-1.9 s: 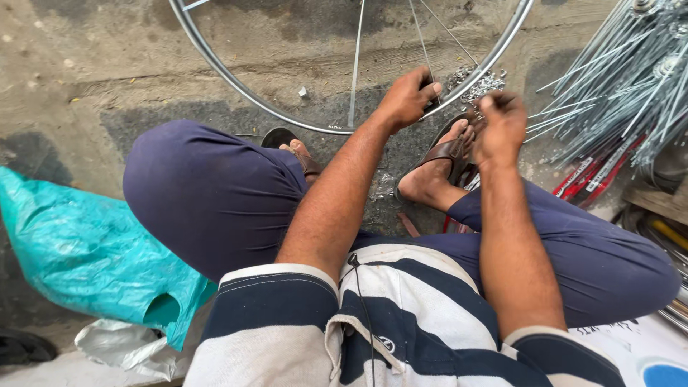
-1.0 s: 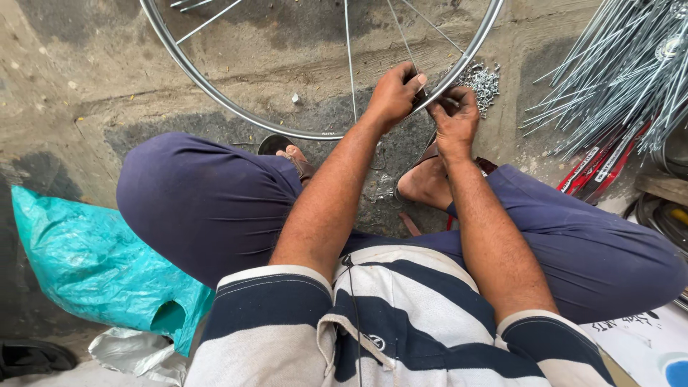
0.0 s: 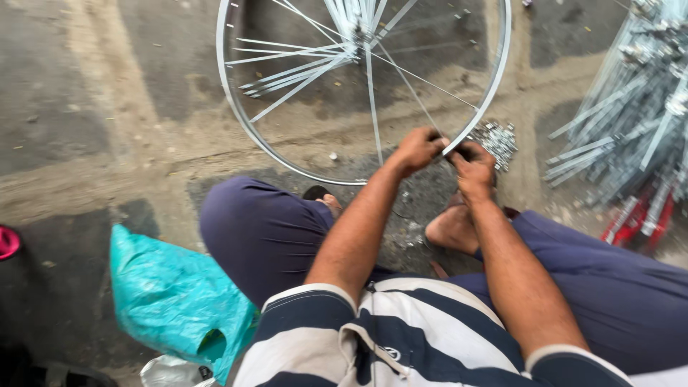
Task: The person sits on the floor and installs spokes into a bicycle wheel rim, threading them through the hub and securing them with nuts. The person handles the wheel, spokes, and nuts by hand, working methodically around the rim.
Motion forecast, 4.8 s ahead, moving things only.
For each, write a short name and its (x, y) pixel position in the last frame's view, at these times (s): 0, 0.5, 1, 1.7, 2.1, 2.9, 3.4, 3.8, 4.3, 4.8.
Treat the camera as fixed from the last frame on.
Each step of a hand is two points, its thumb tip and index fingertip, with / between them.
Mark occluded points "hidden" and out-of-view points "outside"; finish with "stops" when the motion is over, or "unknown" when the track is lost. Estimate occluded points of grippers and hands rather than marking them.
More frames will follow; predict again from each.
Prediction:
bicycle wheel with hub and spokes: (362, 54) (363, 49) (365, 60) (364, 70) (374, 80) (370, 84) (367, 69) (370, 63) (366, 48) (363, 50)
left hand: (447, 141)/(442, 142) (449, 139)/(441, 144) (454, 137)/(442, 145) (447, 146)/(446, 148) (430, 168)/(442, 150) (445, 162)/(447, 151) (455, 145)/(455, 134) (460, 145)/(460, 139) (459, 137)/(460, 132) (464, 134)/(459, 137)
right hand: (448, 152)/(451, 147) (450, 151)/(454, 146) (452, 149)/(458, 147) (455, 149)/(458, 144) (455, 153)/(457, 147) (458, 152)/(464, 146) (462, 148)/(468, 143) (467, 143)/(473, 139) stops

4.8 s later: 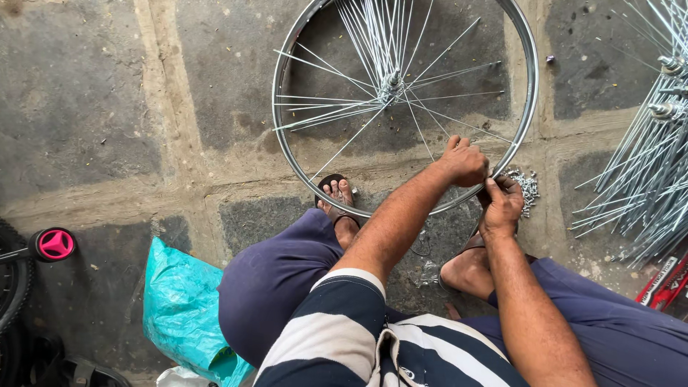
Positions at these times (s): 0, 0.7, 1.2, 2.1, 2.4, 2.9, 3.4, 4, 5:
bicycle wheel with hub and spokes: (400, 91) (397, 99) (396, 93) (396, 94) (395, 91) (402, 109) (393, 113) stops
left hand: (488, 173)/(483, 177) (493, 122)/(489, 123) (370, 97)/(373, 99) (345, 89)/(334, 85) (388, 148)/(378, 154) (449, 168)/(441, 169) (476, 169)/(473, 176) (477, 167)/(474, 175) (469, 174)/(470, 170)
right hand: (492, 181)/(498, 178) (501, 183)/(500, 176) (466, 183)/(484, 181) (464, 184)/(484, 178) (452, 179)/(476, 173) (464, 174)/(486, 171) (520, 177)/(524, 172) (501, 175)/(502, 171) (521, 171)/(522, 168)

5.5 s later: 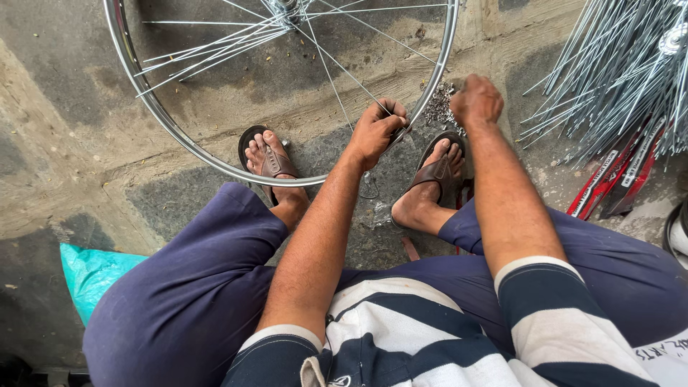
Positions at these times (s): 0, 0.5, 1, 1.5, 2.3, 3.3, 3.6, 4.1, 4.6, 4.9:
bicycle wheel with hub and spokes: (282, 56) (282, 53) (285, 46) (270, 56) (268, 70) (280, 81) (279, 79) (272, 28) (280, 15) outside
left hand: (403, 120)/(402, 113) (400, 121)/(401, 113) (402, 120)/(404, 113) (403, 108)/(408, 105) (405, 113)/(409, 107) (401, 96)/(398, 105) (402, 96)/(399, 105) (413, 97)/(401, 103) (411, 96)/(406, 101) (426, 86)/(419, 94)
right hand: (469, 91)/(468, 95) (447, 70)/(448, 77) (453, 79)/(454, 76) (409, 114)/(406, 107) (407, 120)/(408, 114) (419, 121)/(430, 110) (420, 117)/(431, 109) (418, 111)/(423, 103) (417, 107)/(420, 95) (433, 101)/(438, 87)

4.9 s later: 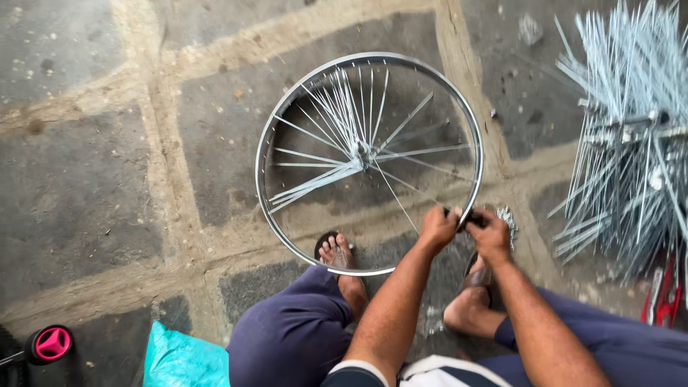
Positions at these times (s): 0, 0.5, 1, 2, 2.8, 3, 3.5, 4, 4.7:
bicycle wheel with hub and spokes: (368, 160) (365, 173) (369, 176) (363, 181) (365, 182) (362, 180) (360, 183) stops
small silver spoke nut: hidden hidden hidden hidden hidden (500, 214) (480, 221) (472, 219) (469, 220)
left hand: (458, 210)/(453, 217) (461, 219)/(456, 220) (466, 218)/(460, 220) (464, 219)/(456, 225) (466, 217)/(459, 231) (470, 218)/(466, 219) (477, 226)/(475, 216) (469, 218)/(467, 214) (469, 217)/(469, 213)
right hand: (465, 223)/(468, 213) (500, 219)/(500, 215) (477, 203)/(477, 211) (535, 240)/(532, 234) (523, 233)/(522, 236) (507, 211)/(506, 210) (487, 218)/(488, 218) (478, 226)/(483, 219) (472, 223)/(475, 218)

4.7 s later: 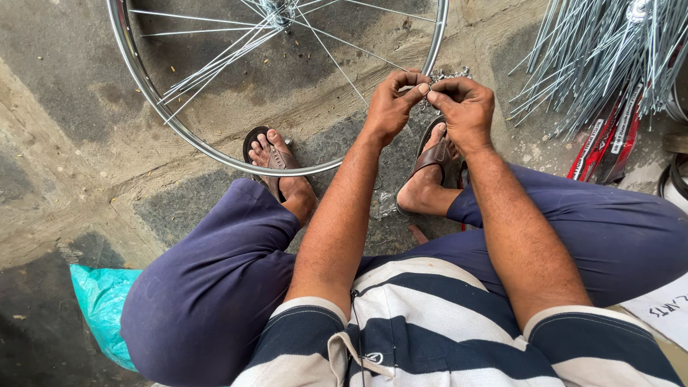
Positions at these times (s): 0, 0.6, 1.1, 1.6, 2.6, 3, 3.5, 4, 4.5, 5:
bicycle wheel with hub and spokes: (277, 52) (277, 54) (277, 56) (279, 56) (290, 94) (288, 91) (288, 86) (287, 80) (283, 23) (278, 17)
left hand: (428, 87)/(426, 82) (420, 84)/(427, 79) (424, 88)/(426, 80) (417, 83)/(414, 79) (398, 87)/(392, 90) (398, 86)/(391, 90) (399, 86)/(394, 91) (408, 93)/(404, 94) (411, 92)/(405, 95) (413, 92)/(407, 101)
right hand: (430, 95)/(435, 88) (431, 89)/(436, 78) (428, 91)/(433, 85) (438, 85)/(445, 78) (416, 113)/(429, 99) (418, 108)/(429, 99) (419, 109)/(430, 99) (418, 106)/(422, 100) (415, 104)/(418, 98) (415, 106)/(416, 99)

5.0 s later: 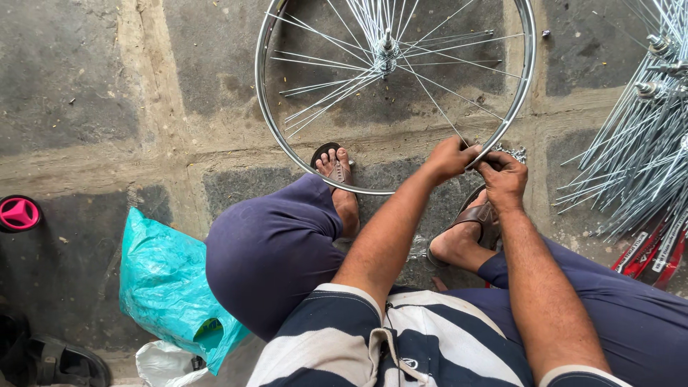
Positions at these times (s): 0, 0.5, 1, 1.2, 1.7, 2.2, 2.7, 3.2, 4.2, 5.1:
bicycle wheel with hub and spokes: (391, 59) (392, 62) (395, 67) (389, 78) (387, 85) (389, 80) (392, 64) (395, 66) (395, 60) (393, 70)
left hand: (479, 149)/(469, 157) (477, 147)/(467, 154) (478, 149)/(466, 157) (480, 148)/(475, 155) (473, 135)/(473, 147) (477, 150)/(470, 152) (352, 84)/(354, 90) (349, 82)/(355, 90) (366, 51)/(368, 47) (411, 129)/(414, 140)
right hand: (478, 161)/(480, 156) (479, 161)/(482, 155) (481, 162)/(483, 156) (477, 161)/(481, 155) (478, 161)/(483, 154) (493, 156)/(488, 150) (480, 151)/(489, 147) (480, 150)/(488, 147) (471, 154)/(495, 145) (465, 148)/(487, 143)

